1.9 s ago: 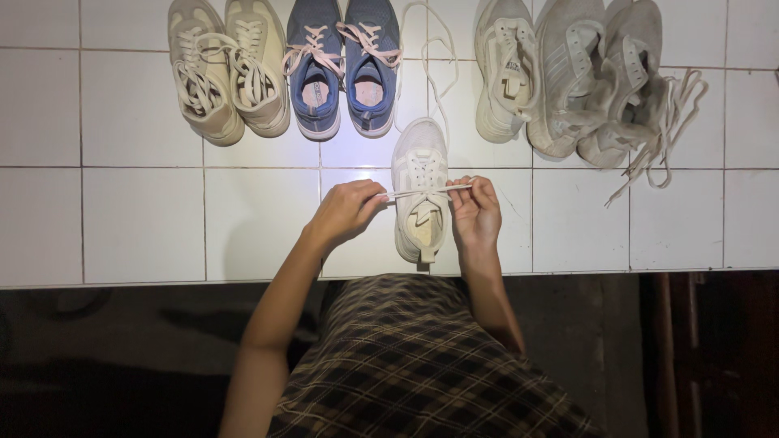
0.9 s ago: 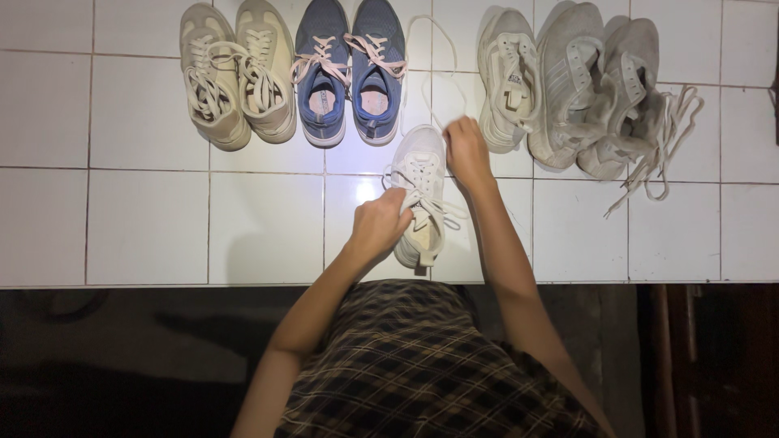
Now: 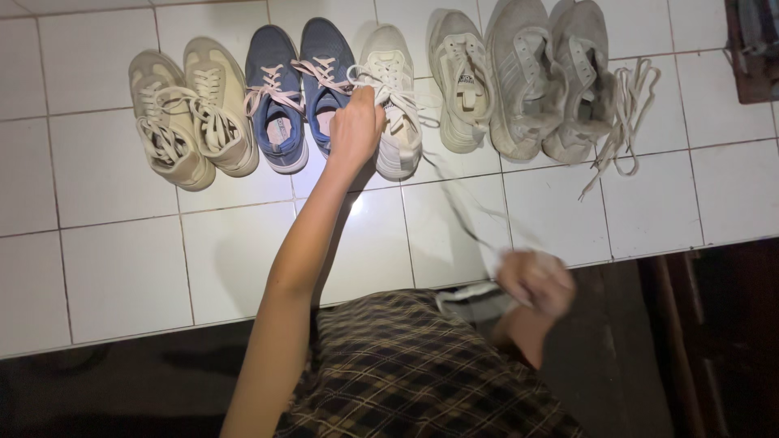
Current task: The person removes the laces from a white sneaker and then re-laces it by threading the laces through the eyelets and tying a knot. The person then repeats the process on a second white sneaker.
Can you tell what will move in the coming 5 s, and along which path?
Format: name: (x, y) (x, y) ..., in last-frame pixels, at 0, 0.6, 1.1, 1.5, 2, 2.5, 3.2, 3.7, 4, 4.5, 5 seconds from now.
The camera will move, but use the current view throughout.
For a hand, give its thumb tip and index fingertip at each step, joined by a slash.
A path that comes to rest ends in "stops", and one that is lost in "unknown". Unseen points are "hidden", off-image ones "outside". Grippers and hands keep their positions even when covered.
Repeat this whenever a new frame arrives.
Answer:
white sneaker: (392, 103) (386, 94) (388, 93) (388, 93) (388, 93) (379, 82) (367, 67) stops
white sneaker: (461, 82) (461, 82) (461, 106) (422, 209) (401, 223) (390, 236) (390, 236) (390, 236) (390, 236) (391, 213) (394, 213)
white shoelace: (469, 207) (442, 210) (475, 230) (467, 224) (454, 206) (442, 188) (442, 188) (382, 177) (414, 169) (434, 166) (437, 157)
blue sneaker with pink laces: (276, 99) (276, 99) (276, 99) (276, 99) (276, 99) (272, 93) (267, 72) stops
beige sneaker with cream laces: (169, 120) (169, 120) (169, 120) (169, 120) (169, 120) (169, 120) (169, 120) (155, 102) (159, 87) (155, 93) (155, 93)
beige sneaker with cream laces: (222, 107) (222, 107) (222, 107) (222, 107) (222, 107) (222, 107) (222, 107) (215, 101) (215, 86) (210, 92) (210, 92)
left hand: (378, 105)/(369, 102) (386, 95)/(375, 76) (466, 175)/(476, 138) (416, 271)/(423, 255) (404, 282)/(414, 268) (346, 171)/(296, 135) (312, 173)/(232, 177) (261, 145)/(183, 139) (277, 139)/(204, 128) (402, 214)/(396, 194) (403, 202)/(401, 188)
right hand: (538, 269)/(533, 292) (413, 197)/(424, 199) (501, 219)/(504, 214) (485, 196)/(478, 191) (391, 182)/(413, 157) (374, 141)/(405, 110) (384, 149)/(401, 118) (376, 178)/(374, 171) (427, 145)/(418, 133) (464, 167)/(455, 154) (421, 188)/(422, 184)

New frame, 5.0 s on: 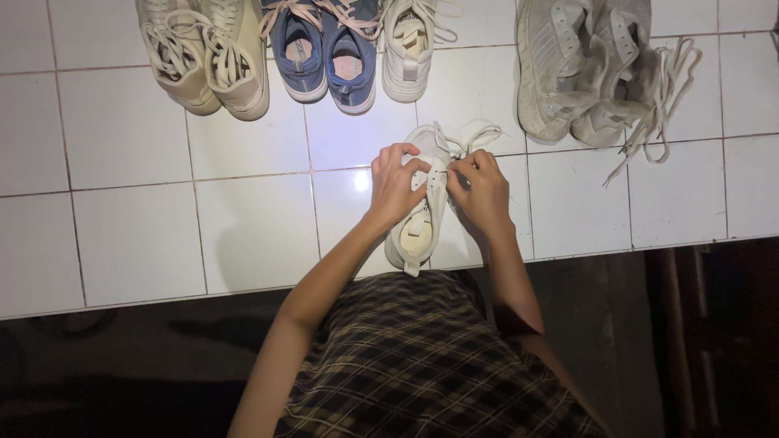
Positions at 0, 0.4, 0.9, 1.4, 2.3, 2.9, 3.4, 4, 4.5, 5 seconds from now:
white sneaker: (421, 198) (419, 199) (412, 207) (409, 222) (412, 207) (409, 208) (407, 210) (403, 209) (403, 211) (397, 213)
white shoelace: (470, 141) (468, 140) (453, 143) (444, 169) (443, 146) (443, 147) (439, 148) (407, 173) stops
left hand: (427, 186)/(426, 172) (429, 182)/(428, 170) (416, 169)/(415, 163) (429, 168)/(428, 156) (397, 193)/(399, 164) (391, 192)/(395, 167) (402, 174)/(401, 163) (356, 156)/(367, 141) (374, 150)/(375, 153) (397, 177)/(377, 170)
right hand: (449, 173)/(451, 169) (443, 176)/(445, 172) (422, 185)/(425, 160) (428, 173)/(436, 139) (422, 178)/(414, 175) (414, 177)/(420, 174) (412, 179)/(417, 167) (433, 172)/(431, 156) (423, 184)/(427, 175) (423, 180)/(427, 174)

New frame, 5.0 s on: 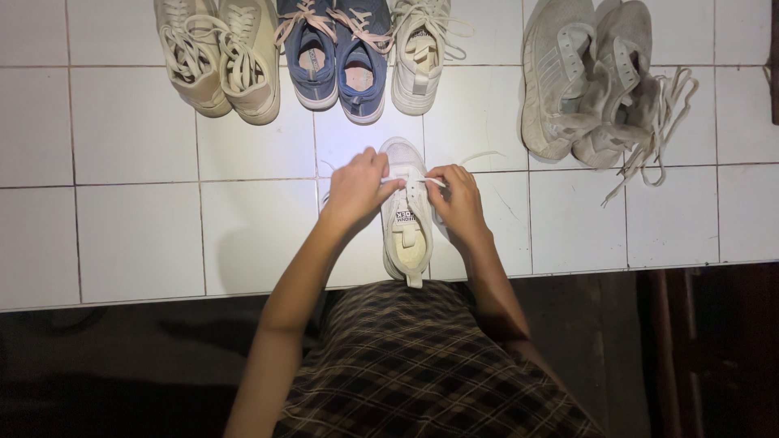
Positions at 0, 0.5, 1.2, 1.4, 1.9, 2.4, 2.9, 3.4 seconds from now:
white sneaker: (407, 211) (401, 222) (401, 222) (401, 222) (397, 192) stops
white shoelace: (409, 179) (405, 173) (471, 125) (487, 110) (411, 137) (395, 147) (487, 112) (511, 114)
left hand: (403, 180)/(384, 172) (388, 156)/(381, 160) (507, 21)/(524, 38) outside (388, 167)/(368, 159) (362, 143)/(355, 144) outside outside
right hand: (428, 184)/(433, 178) (428, 176)/(431, 183) (595, 11)/(566, 46) outside (409, 138)/(403, 137) (399, 139)/(394, 146) outside outside

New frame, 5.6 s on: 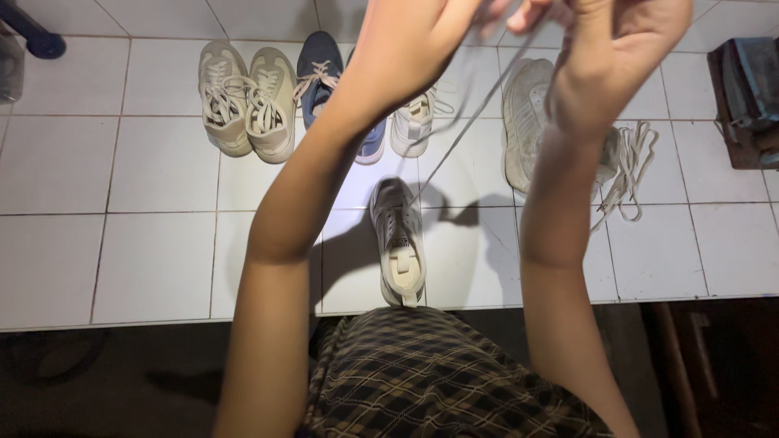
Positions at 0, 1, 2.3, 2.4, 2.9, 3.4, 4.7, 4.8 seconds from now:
white sneaker: (398, 241) (398, 241) (407, 214) stops
white shoelace: (469, 125) (435, 180) (365, 179) (353, 173) (341, 187) (346, 183) (340, 190) (340, 190)
left hand: outside/(460, 20) (389, 162)/(383, 154) (340, 152)/(337, 136) (285, 155)/(288, 144) (398, 198)/(392, 190) (373, 195)/(375, 197) (397, 196)/(391, 194) (392, 193)/(386, 195)
right hand: outside (470, 107)/(466, 108) (418, 191)/(418, 181) (437, 179)/(435, 171) (416, 182)/(416, 179) (413, 191)/(412, 178) (404, 198)/(407, 195) (404, 196)/(405, 193)

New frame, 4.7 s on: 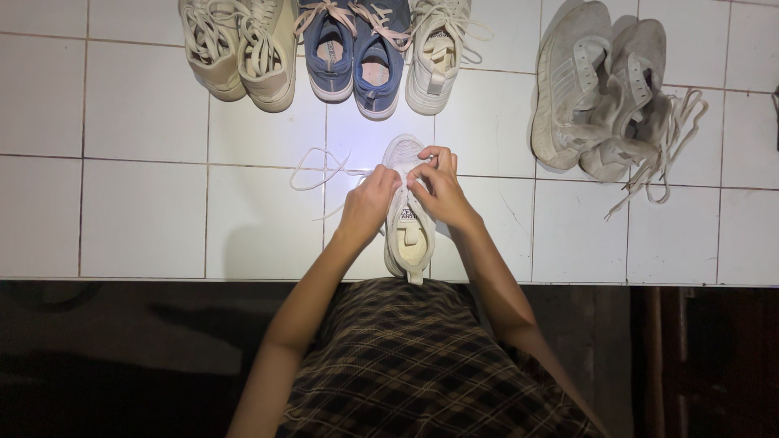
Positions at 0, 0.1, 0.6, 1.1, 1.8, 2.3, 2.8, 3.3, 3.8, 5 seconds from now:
white shoelace: (335, 173) (335, 173) (335, 172) (328, 173) (411, 167) (361, 176) (349, 178) (350, 177) (348, 178) (416, 179)
left hand: (401, 185)/(394, 181) (395, 180)/(389, 181) (397, 181)/(391, 185) (395, 183)/(381, 171) (375, 170)/(375, 181) (239, 155)/(261, 178) (417, 183)/(413, 176) (416, 192)/(414, 185) (425, 188)/(420, 182) (408, 175)/(403, 165)
right hand: (409, 184)/(411, 182) (409, 181)/(410, 179) (410, 185)/(410, 179) (417, 179)/(416, 168) (453, 147)/(452, 140) (433, 174)/(440, 146) (427, 201)/(428, 183) (433, 200)/(427, 187) (439, 188)/(430, 181) (432, 191)/(436, 186)

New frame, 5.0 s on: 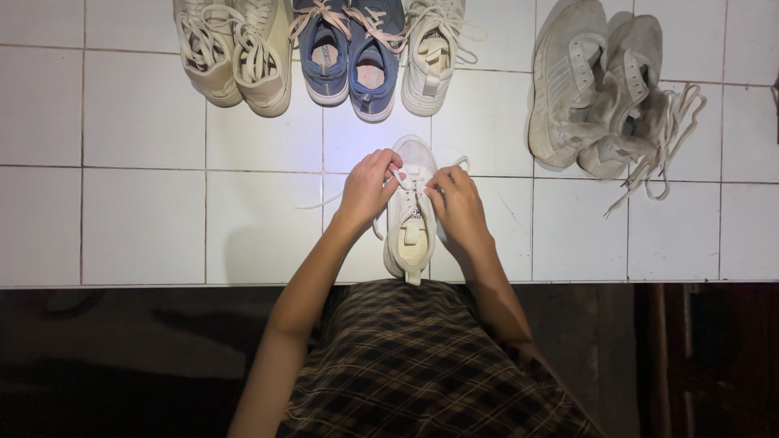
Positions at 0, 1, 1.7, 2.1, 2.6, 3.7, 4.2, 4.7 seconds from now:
white shoelace: (411, 179) (415, 180) (417, 181) (413, 180) (413, 180) (405, 182) (378, 176) (410, 180)
left hand: (403, 176)/(398, 165) (412, 185)/(408, 180) (416, 188)/(411, 187) (403, 185)/(394, 176) (398, 183)/(387, 178) (394, 192)/(398, 192) (303, 141)/(314, 133) (403, 196)/(401, 182)
right hand: (428, 190)/(431, 186) (425, 191)/(428, 186) (426, 191)/(427, 185) (431, 196)/(433, 192) (434, 190)/(432, 186) (409, 193)/(410, 179) (421, 188)/(433, 162) (427, 195)/(422, 184)

